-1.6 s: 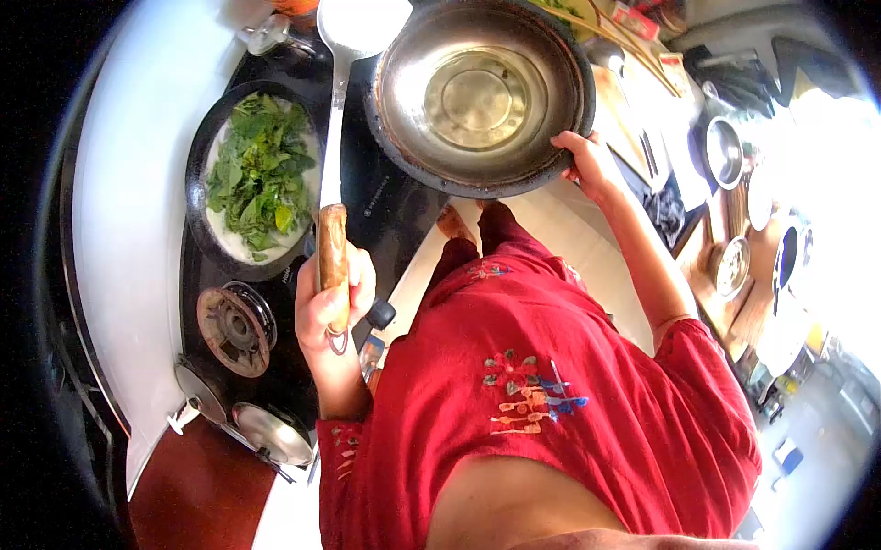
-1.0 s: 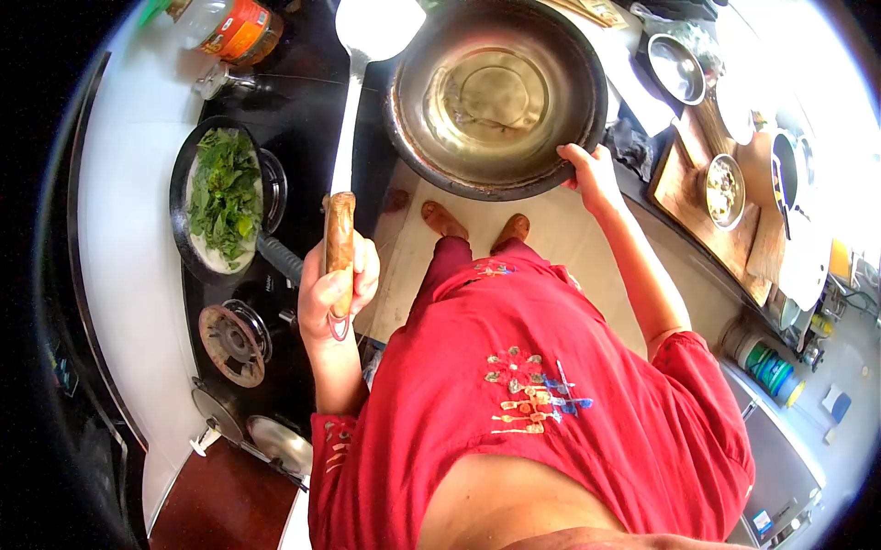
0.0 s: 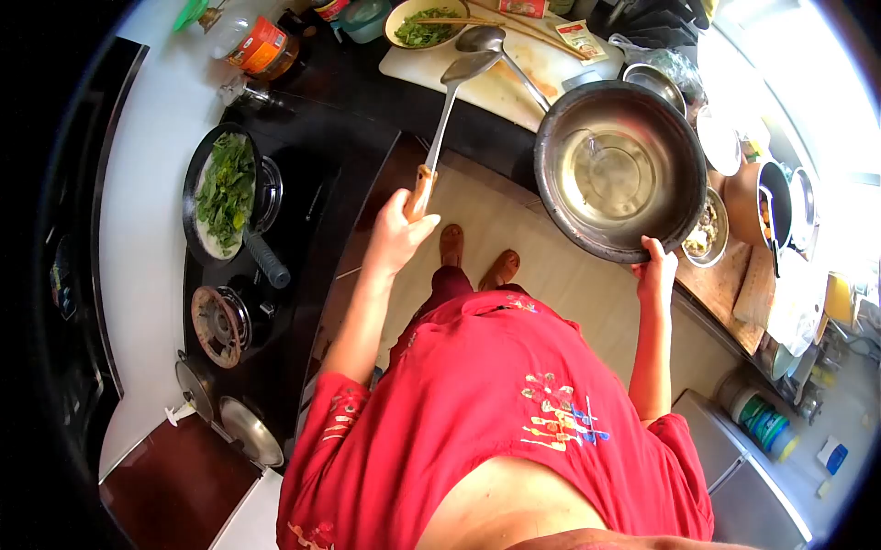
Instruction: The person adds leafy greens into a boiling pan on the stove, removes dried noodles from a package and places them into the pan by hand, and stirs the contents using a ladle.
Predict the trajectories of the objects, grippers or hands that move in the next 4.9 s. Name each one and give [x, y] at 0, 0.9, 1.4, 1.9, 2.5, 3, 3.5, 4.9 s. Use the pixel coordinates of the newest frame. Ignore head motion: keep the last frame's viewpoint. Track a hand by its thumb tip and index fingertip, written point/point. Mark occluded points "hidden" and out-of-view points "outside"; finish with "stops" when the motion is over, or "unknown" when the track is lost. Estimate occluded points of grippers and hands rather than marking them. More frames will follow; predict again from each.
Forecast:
large metal basin: [619, 170] [689, 211] [724, 246] [770, 347] [761, 455] [773, 451] [804, 428] [812, 385]
metal spatula with wooden handle: [442, 126] [514, 102] stops
left hand: [435, 217]/[416, 213] [558, 147]/[553, 143] [528, 170]/[529, 171] [634, 252]/[634, 254] [738, 398]/[736, 397] [781, 423]/[778, 422] [791, 414]/[789, 413] [796, 412]/[795, 409]
right hand: [647, 237]/[646, 244] [692, 284]/[689, 294] [707, 311]/[707, 317] [747, 396]/[744, 401] [740, 490]/[736, 491] [757, 472]/[754, 473] [793, 444]/[790, 444] [815, 400]/[815, 399]

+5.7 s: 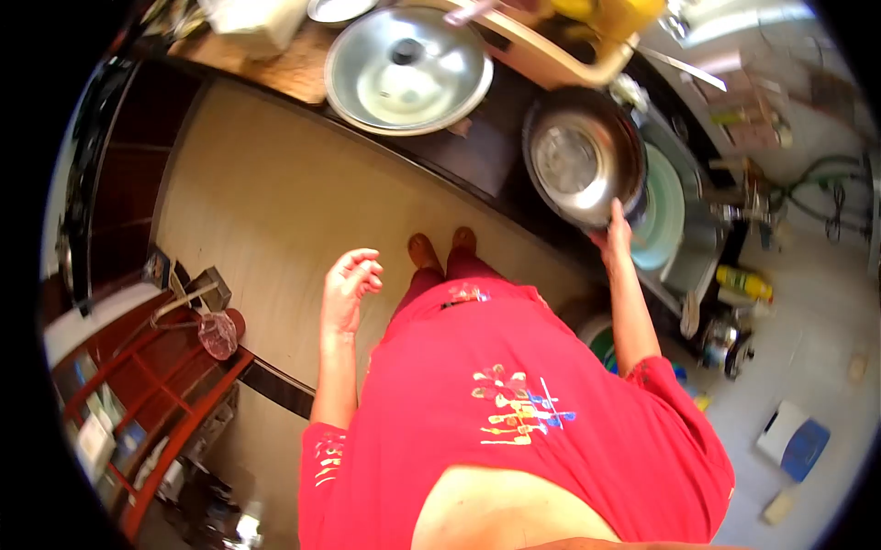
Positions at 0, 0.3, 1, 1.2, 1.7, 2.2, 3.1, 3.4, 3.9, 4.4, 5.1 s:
large metal basin: [584, 157] [581, 155] [456, 97] [456, 97] hidden hidden hidden hidden hidden hidden hidden
left hand: [367, 262]/[373, 254] [359, 253]/[366, 245] [169, 286]/[172, 278] [129, 283]/[130, 275] [98, 236]/[100, 230] [76, 198]/[79, 196] [110, 234]/[114, 237] [105, 195]/[109, 196] [111, 171]/[116, 175] [102, 162]/[106, 164] [108, 188]/[113, 190]
right hand: [616, 202]/[608, 206] [634, 142]/[626, 148] [198, 115]/[211, 125] [144, 105]/[151, 111] unknown

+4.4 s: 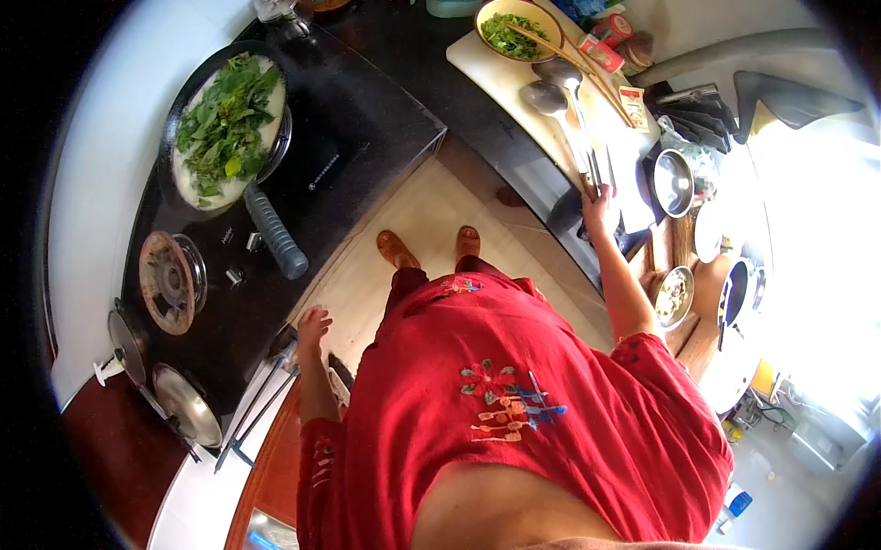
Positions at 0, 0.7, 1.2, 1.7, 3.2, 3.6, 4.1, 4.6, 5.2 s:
metal spatula with wooden handle: [569, 142] [569, 142] [569, 142] [577, 140] [234, 92] [230, 141] [210, 90] [242, 117] [199, 103]
left hand: [319, 308]/[322, 307] [347, 359]/[352, 357] [350, 338]/[353, 336] [355, 311]/[359, 311] [328, 355]/[333, 351] [334, 344]/[338, 340] [339, 352]/[344, 348] [332, 347]/[337, 344] [328, 342]/[334, 339]
right hand: [585, 195]/[599, 188] [588, 45]/[582, 50] [584, 101]/[578, 105] [596, 209]/[604, 199] [266, 84]/[306, 77] [248, 109]/[267, 125] [242, 72]/[259, 51] [264, 99]/[266, 90] [235, 63]/[211, 62]

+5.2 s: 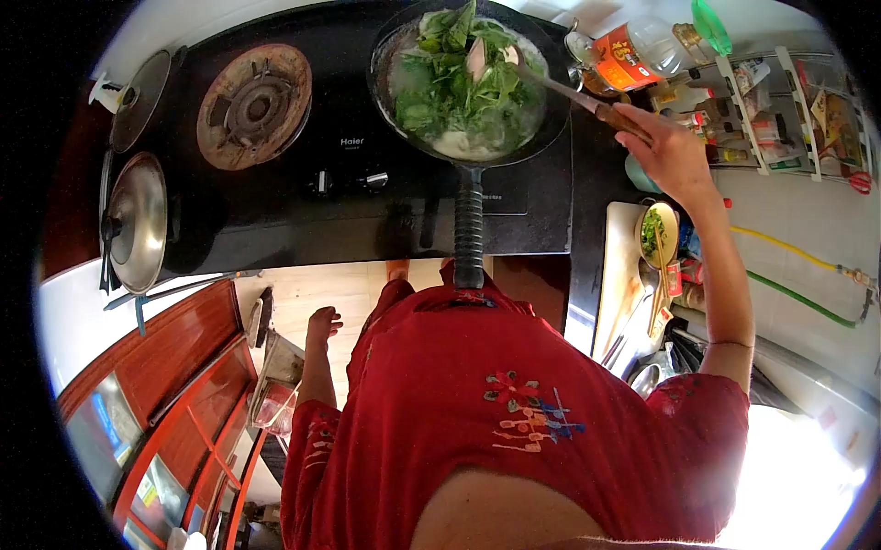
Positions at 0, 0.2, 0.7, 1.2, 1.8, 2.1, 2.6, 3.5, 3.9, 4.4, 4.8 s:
metal spatula with wooden handle: [562, 89] [555, 54] [525, 102] [540, 125] [531, 93] [562, 70] [537, 139] [519, 116] [573, 129] [527, 76] [493, 101]
left hand: [331, 308]/[334, 307] [331, 306]/[334, 305] [332, 310]/[336, 310] [328, 296]/[332, 296] [353, 266]/[354, 271] [422, 253]/[428, 230] [473, 286]/[480, 254] stops
right hand: [627, 136]/[621, 105] [635, 96]/[619, 65] [582, 150]/[561, 114] [629, 181]/[609, 143] [577, 132]/[570, 99] [610, 113]/[617, 94] [593, 173]/[583, 174] [584, 176]/[567, 139] [651, 195]/[636, 156] [597, 127]/[589, 92] [561, 149]/[534, 114]

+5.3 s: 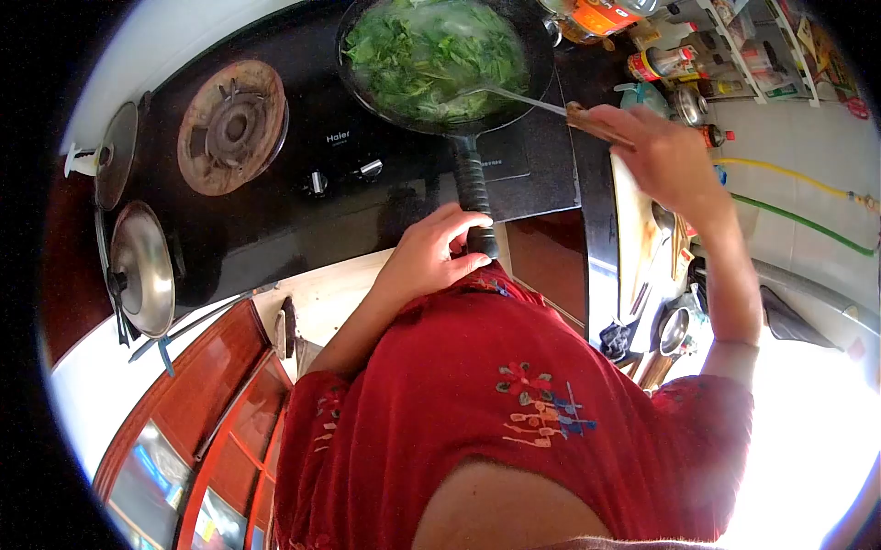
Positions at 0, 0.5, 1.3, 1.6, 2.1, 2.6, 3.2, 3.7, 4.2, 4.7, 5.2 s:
metal spatula with wooden handle: [534, 103] [525, 39] [524, 73] [540, 91] [481, 49] [576, 50] [513, 93] [568, 61] [529, 75] [482, 25] [510, 57]
right hand: [623, 147]/[601, 112] [602, 85]/[581, 53] [587, 122]/[565, 87] [622, 149]/[606, 109] [533, 83]/[531, 60] [635, 99]/[629, 89] [570, 110]/[554, 120] [637, 111]/[630, 79] [594, 110]/[581, 78] [548, 62]/[535, 33] [579, 91]/[559, 66]

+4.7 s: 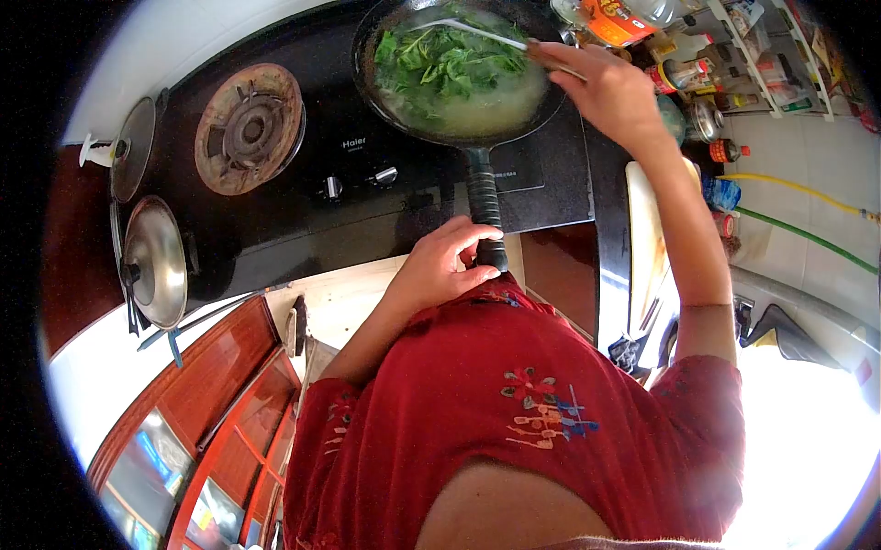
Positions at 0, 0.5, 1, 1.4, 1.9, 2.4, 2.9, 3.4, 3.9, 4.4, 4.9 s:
metal spatula with wooden handle: [496, 37] [524, 70] [515, 86] [499, 99] [548, 88] [537, 92] [531, 100] [596, 89] [600, 132] [622, 165] [646, 311]
left hand: [497, 277]/[498, 235] [491, 274]/[499, 236] [494, 273]/[500, 238] [494, 273]/[500, 238] [491, 274]/[500, 236] [492, 274]/[500, 237] [493, 273]/[500, 236] [485, 276]/[498, 239] [473, 291]/[490, 250] [502, 326]/[518, 304] [591, 370]/[602, 356]
right hand: [562, 76]/[549, 47] [593, 106]/[573, 80] [613, 123]/[584, 99] [611, 128]/[572, 108] [634, 130]/[623, 101] [590, 136]/[597, 108] [572, 116]/[554, 137] [657, 177]/[669, 136] [636, 226]/[653, 190] [632, 247]/[622, 219] [646, 351]/[640, 349]

